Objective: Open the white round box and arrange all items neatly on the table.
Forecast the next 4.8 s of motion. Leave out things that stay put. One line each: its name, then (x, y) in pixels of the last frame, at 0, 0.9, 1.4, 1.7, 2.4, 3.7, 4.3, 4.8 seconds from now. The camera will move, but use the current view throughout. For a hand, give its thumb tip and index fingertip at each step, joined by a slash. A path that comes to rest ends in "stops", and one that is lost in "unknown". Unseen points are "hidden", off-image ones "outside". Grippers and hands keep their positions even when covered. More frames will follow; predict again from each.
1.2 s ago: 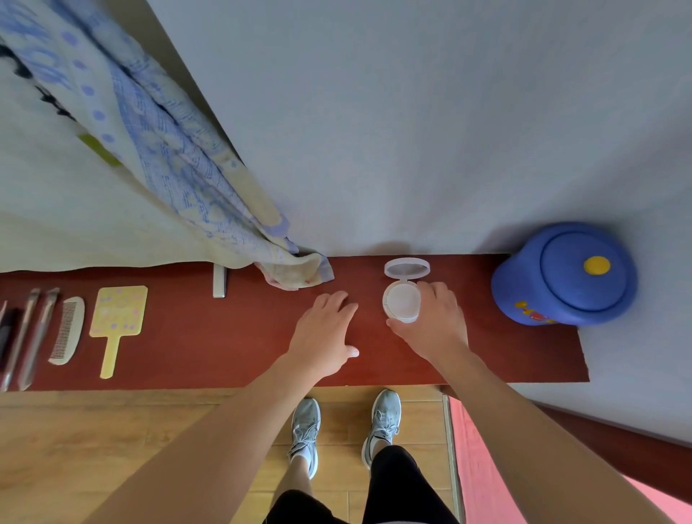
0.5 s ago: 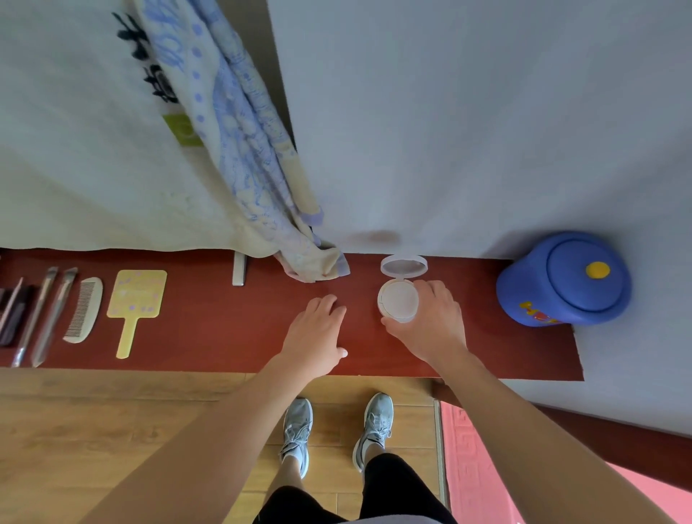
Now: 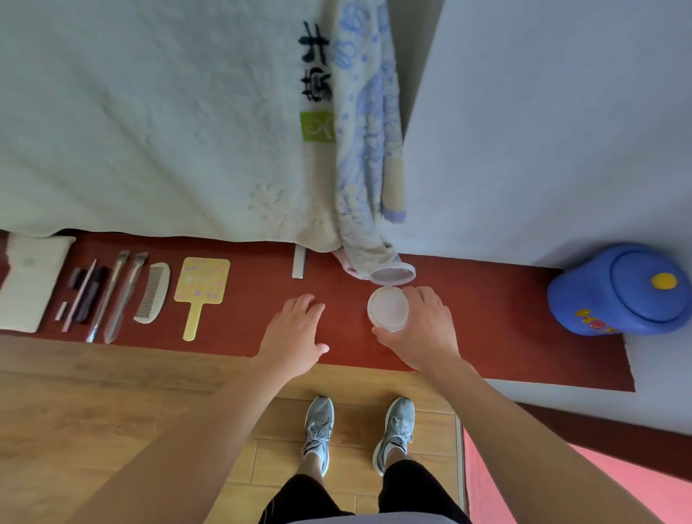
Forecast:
white round box with hinged lid: (389, 305) (289, 293) (273, 289) (264, 291) (258, 293) stops
left hand: (330, 342)/(322, 298) (247, 336)/(248, 295) (244, 338)/(242, 300) (238, 338)/(235, 303) stops
right hand: (374, 328)/(401, 293) (276, 317)/(304, 281) (258, 311)/(289, 277) (247, 313)/(278, 282) (242, 315)/(274, 286) (248, 318)/(271, 284) stops

